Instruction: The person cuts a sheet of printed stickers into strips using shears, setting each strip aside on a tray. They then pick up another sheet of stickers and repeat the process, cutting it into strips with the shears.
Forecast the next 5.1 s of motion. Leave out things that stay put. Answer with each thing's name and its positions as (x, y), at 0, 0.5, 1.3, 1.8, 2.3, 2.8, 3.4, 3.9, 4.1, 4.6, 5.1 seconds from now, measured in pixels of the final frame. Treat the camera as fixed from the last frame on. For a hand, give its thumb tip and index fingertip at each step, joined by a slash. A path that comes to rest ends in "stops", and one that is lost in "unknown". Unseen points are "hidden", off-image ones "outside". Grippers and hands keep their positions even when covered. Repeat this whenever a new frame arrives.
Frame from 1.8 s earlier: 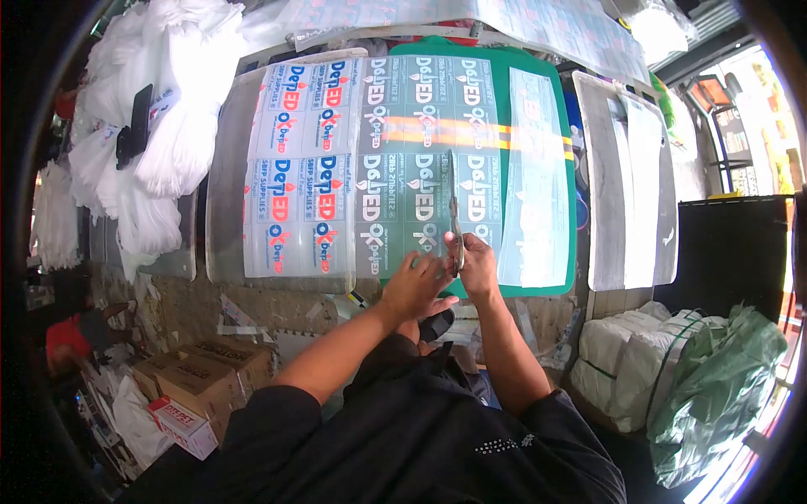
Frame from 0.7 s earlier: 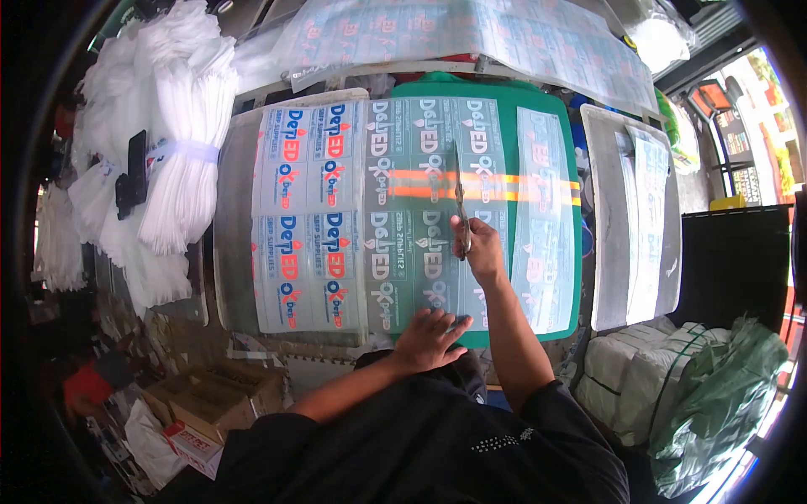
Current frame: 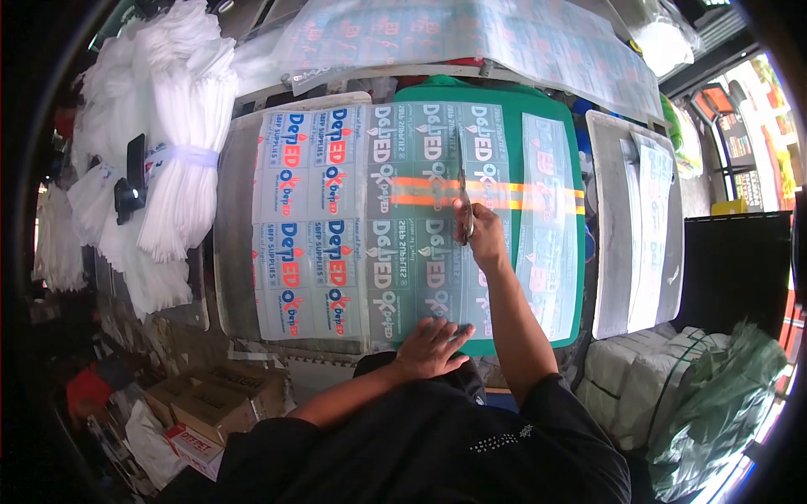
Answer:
large metal shears: (464, 194) (463, 177) (464, 156) (533, 294) (558, 394) (468, 391) (438, 378) (444, 381) (446, 385) (463, 407) (447, 402)
large translucent DepED sticker sheet: (362, 218) (362, 218) (362, 218) (361, 219) (399, 230) (381, 229) (366, 237) (321, 242) (330, 326) (340, 255) (340, 261)
left hand: (463, 357)/(471, 326) (465, 357)/(472, 326) (466, 357)/(473, 327) (447, 338)/(437, 309) (478, 333)/(475, 307) (402, 337)/(378, 304) (384, 328)/(367, 305) (191, 327)/(182, 324) (315, 377)/(269, 367) (388, 326)/(386, 296) (417, 338)/(413, 304)
right hand: (457, 197)/(456, 215) (458, 180)/(455, 201) (453, 151)/(455, 172) (520, 315)/(516, 323) (543, 410)/(537, 414) (458, 414)/(466, 411) (428, 401)/(441, 399) (431, 403)/(444, 400) (437, 408)/(445, 406) (454, 430)/(458, 424) (442, 424)/(445, 421)

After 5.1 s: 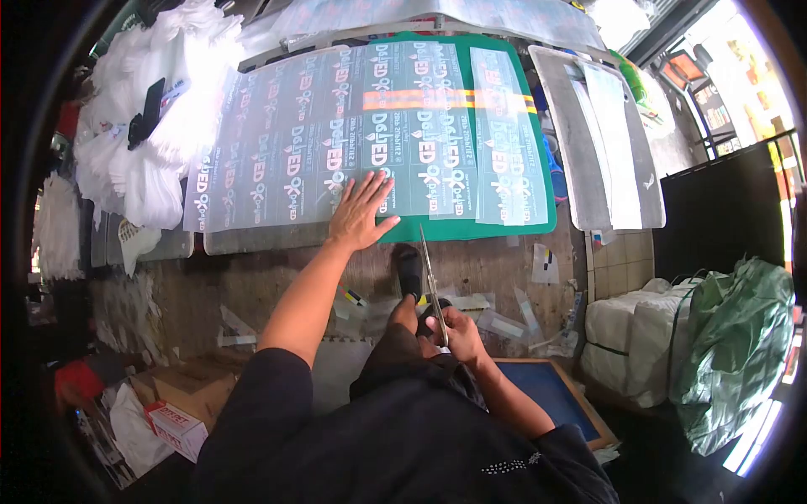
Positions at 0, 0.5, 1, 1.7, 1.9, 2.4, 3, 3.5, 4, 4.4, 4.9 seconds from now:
large metal shears: (432, 290) (415, 273) (409, 262) (407, 250) (404, 246) (403, 231) (402, 210) (404, 203) (402, 194) (403, 184) (398, 166)
left hand: (395, 214)/(390, 177) (392, 207)/(387, 176) (392, 208)/(385, 175) (390, 216)/(394, 205) (388, 213)/(390, 208) (389, 213)/(388, 208) (387, 218)/(388, 209) (396, 232)/(407, 208) (396, 234)/(398, 213) stops
right hand: (429, 315)/(433, 320) (416, 295)/(407, 306) (402, 280)/(401, 291) (393, 272)/(403, 286) (390, 263)/(398, 279) (389, 244)/(397, 261) (388, 222)/(397, 239) (390, 216)/(398, 233) (391, 207)/(394, 223) (390, 196)/(400, 214) (388, 174)/(393, 194)

